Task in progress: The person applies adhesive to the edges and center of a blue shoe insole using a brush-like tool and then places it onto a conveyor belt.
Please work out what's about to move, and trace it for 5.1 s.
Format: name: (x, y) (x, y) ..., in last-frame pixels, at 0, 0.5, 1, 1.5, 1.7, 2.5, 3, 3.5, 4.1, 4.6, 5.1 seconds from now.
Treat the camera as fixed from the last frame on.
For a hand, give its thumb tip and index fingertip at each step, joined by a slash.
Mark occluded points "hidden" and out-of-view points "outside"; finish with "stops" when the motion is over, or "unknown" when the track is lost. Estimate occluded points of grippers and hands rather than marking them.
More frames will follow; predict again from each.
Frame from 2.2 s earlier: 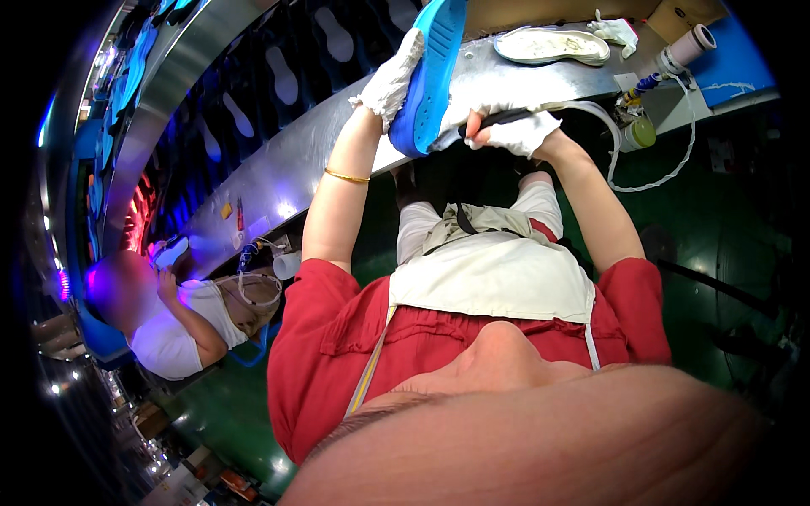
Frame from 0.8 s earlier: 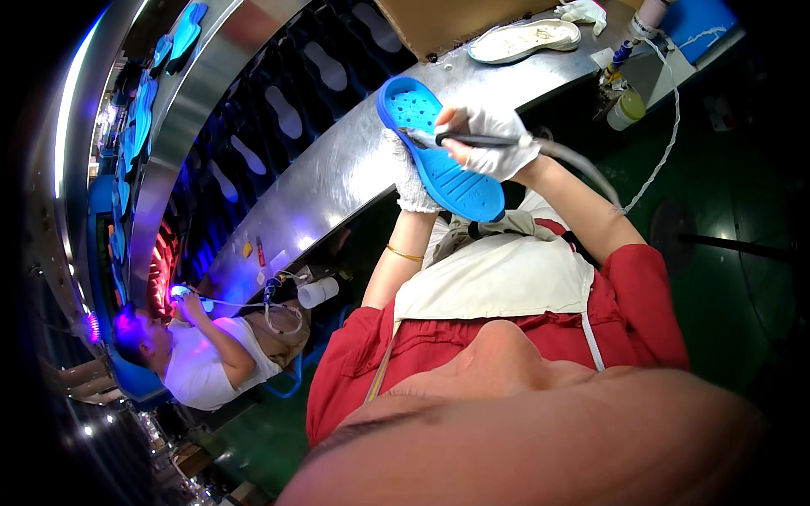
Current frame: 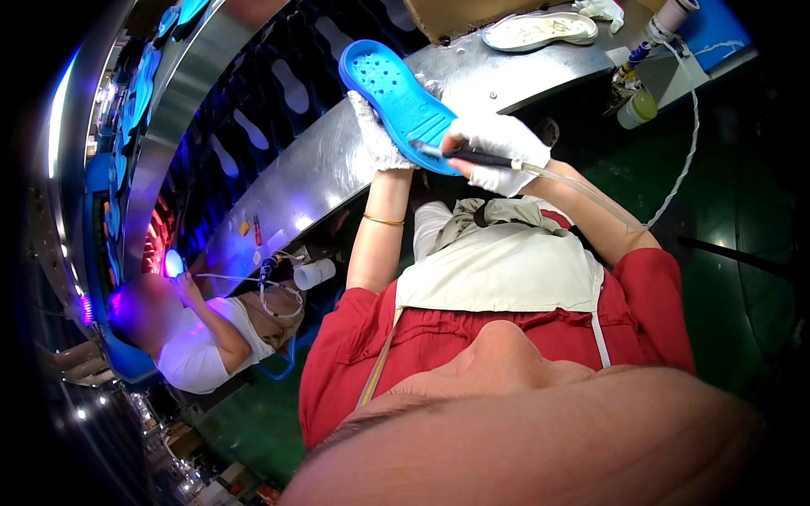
black glue brush with hose: (471, 157) (476, 140) (470, 130) (473, 143) (483, 155) (473, 106) (499, 76) (485, 103) (490, 72) (539, 59) (498, 80)
blue shoe insole: (402, 106) (407, 76) (381, 70) (389, 61) (384, 60) (450, 80) (445, 86) (428, 82) (383, 61) outside outside
left hand: (347, 98)/(389, 74) (356, 109)/(405, 74) (334, 106)/(378, 57) (333, 86)/(392, 47) (330, 80)/(393, 45) (411, 59)/(434, 72) (402, 68)/(455, 71) (374, 88)/(435, 71) (342, 69)/(390, 48) outside (210, 4)/(206, 8)
right hand: (457, 168)/(453, 153) (457, 148)/(459, 137) (454, 134)/(452, 135) (456, 154)/(455, 148) (465, 166)/(466, 160) (470, 132)/(462, 122) (486, 91)/(488, 84) (470, 110)/(471, 101) (471, 82)/(465, 77) (520, 65)/(528, 56) (482, 90)/(485, 80)

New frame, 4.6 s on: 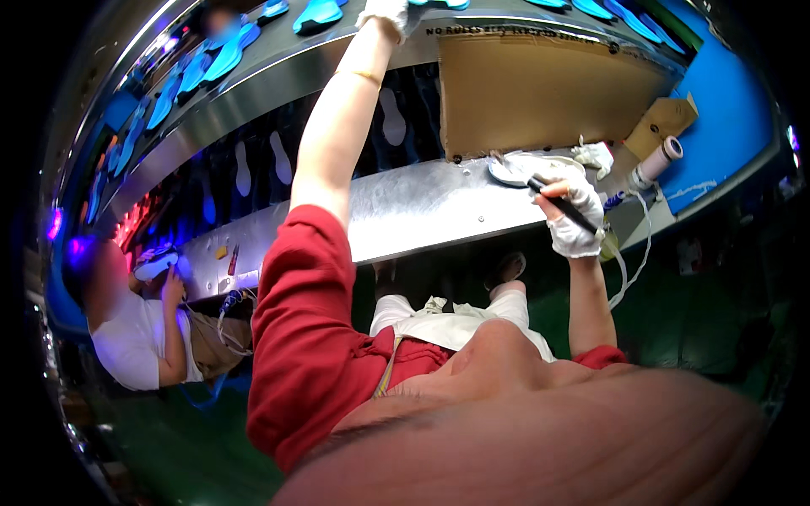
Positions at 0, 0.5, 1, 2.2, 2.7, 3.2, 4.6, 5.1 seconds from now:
black glue brush with hose: (552, 197) (516, 205) (508, 214) (451, 244) (471, 267) (459, 263) (463, 242) (475, 218)
blue shoe insole: (434, 3) outside outside hidden hidden hidden hidden hidden
blue shoe insole: (319, 11) (326, 8) (331, 150) (429, 257) (428, 268) (408, 214) (432, 207) (428, 208)
left hand: outside (325, 32)/(317, 32) (228, 105)/(264, 110) (384, 219)/(424, 210) (386, 235)/(437, 234) (367, 218)/(418, 199) (419, 172)/(441, 175) (429, 167)/(440, 175)
right hand: (537, 199)/(546, 193) (501, 210)/(507, 203) (491, 218)/(495, 210) (439, 248)/(440, 237) (457, 273)/(459, 267) (449, 263)/(448, 257) (454, 258)/(452, 250) (462, 239)/(461, 234)

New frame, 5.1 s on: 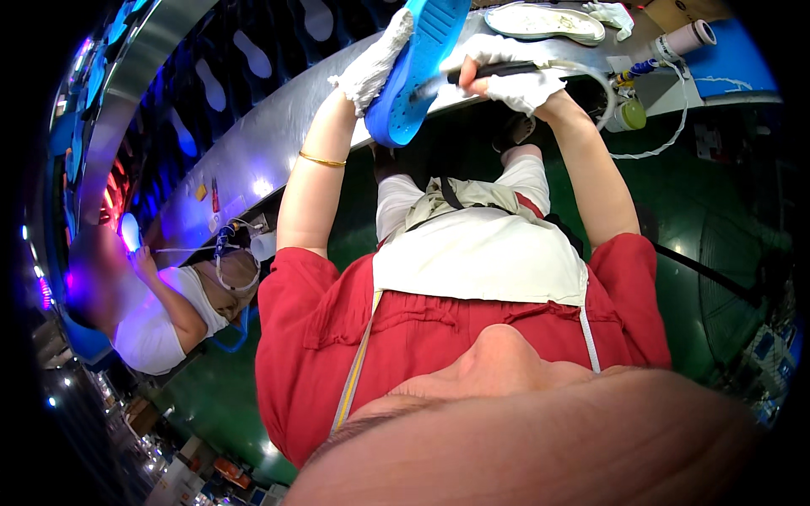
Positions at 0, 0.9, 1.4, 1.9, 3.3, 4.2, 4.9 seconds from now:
black glue brush with hose: (481, 72) (499, 71) (464, 128) (469, 135) (477, 106) (461, 101) (459, 122)
blue shoe insole: (415, 66) (441, 122) (423, 99) (399, 75) (391, 31) (438, 63) (402, 38)
left hand: (408, 15)/(424, 25) (400, 91)/(447, 81) (372, 74)/(418, 58) (338, 61)/(389, 37) (318, 52)/(387, 16) (398, 31)/(419, 48) (343, 45)/(407, 31)
right hand: (467, 99)/(465, 93) (471, 74)/(479, 63) (449, 126)/(448, 105) (453, 148)/(447, 128) (454, 114)/(452, 106) (453, 126)/(445, 115) (431, 130)/(434, 121)

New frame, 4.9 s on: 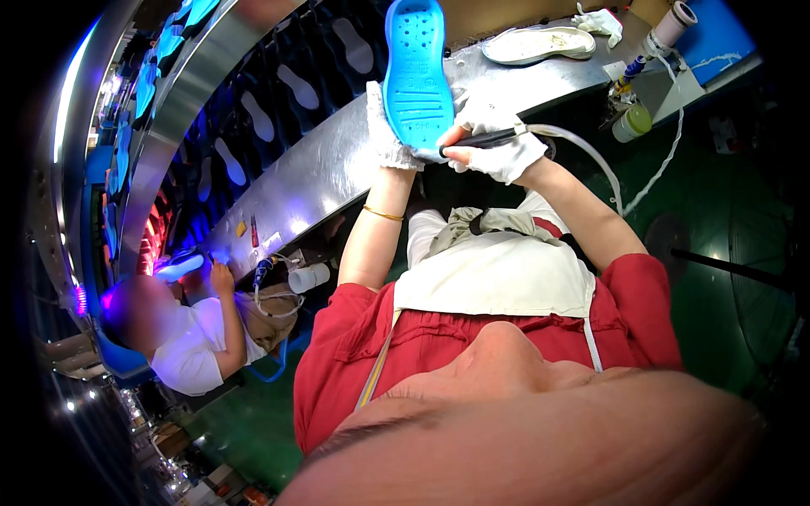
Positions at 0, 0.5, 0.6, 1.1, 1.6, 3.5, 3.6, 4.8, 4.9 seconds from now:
black glue brush with hose: (471, 142) (475, 97) (478, 68) (483, 84) (487, 67) (502, 116) (503, 118) (440, 175) (453, 176)
blue shoe insole: hidden (199, 3) (199, 3) (199, 3) (199, 3) (398, 194) (397, 192) (422, 171) (425, 179)
left hand: (368, 87)/(419, 70) (368, 98)/(420, 80) (369, 102)/(429, 81) (372, 96)/(420, 79) (364, 80)/(408, 63) (324, 136)/(381, 116) (329, 142)/(393, 123) (354, 144)/(396, 121) (358, 148)/(406, 127)
right hand: (448, 151)/(450, 144) (447, 111)/(448, 105) (454, 75)/(455, 73) (464, 95)/(461, 79) (477, 76)/(470, 71) (477, 124)/(480, 114) (476, 124)/(479, 115) (433, 177)/(429, 168) (443, 183)/(439, 173)

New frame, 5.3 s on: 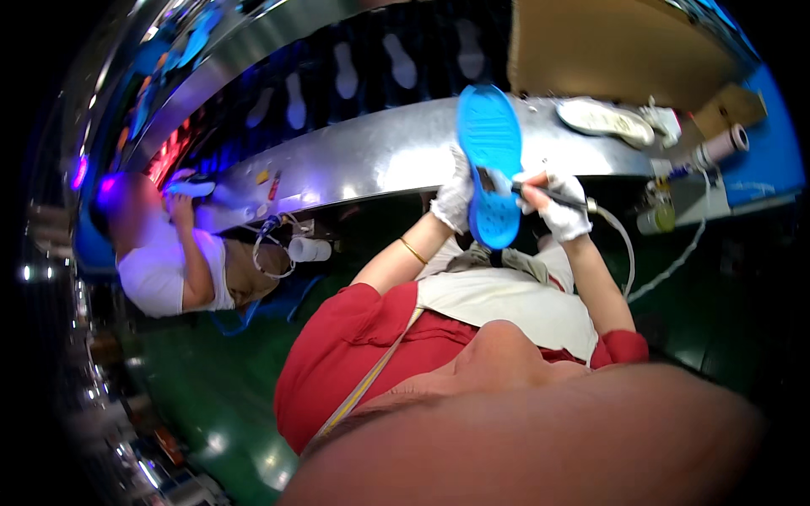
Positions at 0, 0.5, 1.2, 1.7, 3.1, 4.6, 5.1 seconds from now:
black glue brush with hose: (539, 192) (517, 188) (523, 180) (526, 174) (530, 170) (529, 192) (529, 181)
blue shoe insole: (491, 164) (449, 115) (476, 114) (496, 125) (498, 176) (482, 106) (471, 97)
left hand: (452, 146)/(504, 153) (395, 125)/(476, 92) (413, 112)/(490, 93) (495, 89)/(510, 103) (471, 139)/(504, 144) (431, 121)/(480, 106) (422, 111)/(469, 90)
right hand: (521, 195)/(520, 188) (503, 190)/(506, 181) (509, 189)/(508, 179) (514, 184)/(509, 175) (516, 164)/(517, 151) (517, 188)/(516, 179) (510, 183)/(507, 179)

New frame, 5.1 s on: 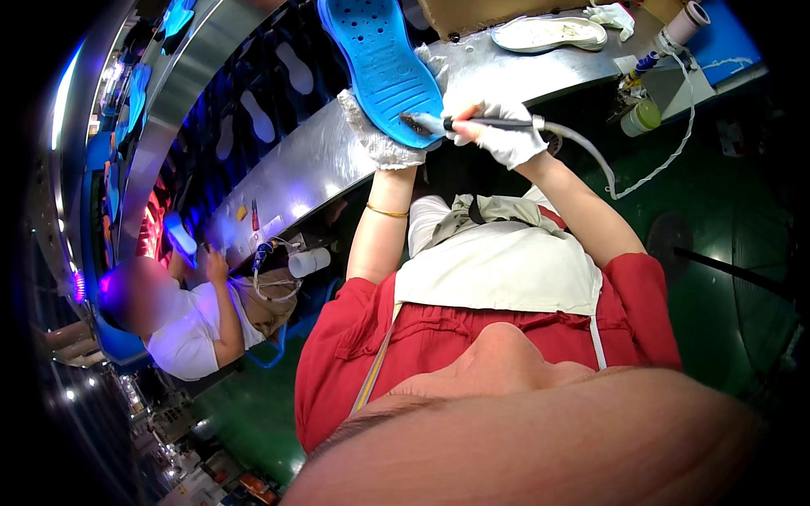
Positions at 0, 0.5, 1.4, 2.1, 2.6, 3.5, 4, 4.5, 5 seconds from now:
black glue brush with hose: (475, 124) (479, 151) (468, 117) (470, 144) (453, 136) (485, 24) (537, 53) (508, 83) (494, 87)
blue shoe insole: (383, 63) (375, 59) (447, 77) (408, 63) (408, 76) (410, 74) outside outside hidden
blue shoe insole: hidden hidden hidden hidden hidden outside outside outside (256, 109)
left hand: (340, 98)/(383, 57) (325, 82)/(387, 44) (405, 59)/(426, 67) (362, 76)/(410, 59) (366, 93)/(410, 74) (368, 92)/(417, 74) outside outside (144, 118)/(157, 86)
right hand: (454, 133)/(451, 130) (460, 161)/(459, 154) (462, 138)/(456, 127) (446, 146)/(450, 139) (436, 145)/(435, 136) (469, 39)/(466, 31) (511, 56)/(519, 50) (488, 89)/(491, 76) (473, 96)/(476, 85)

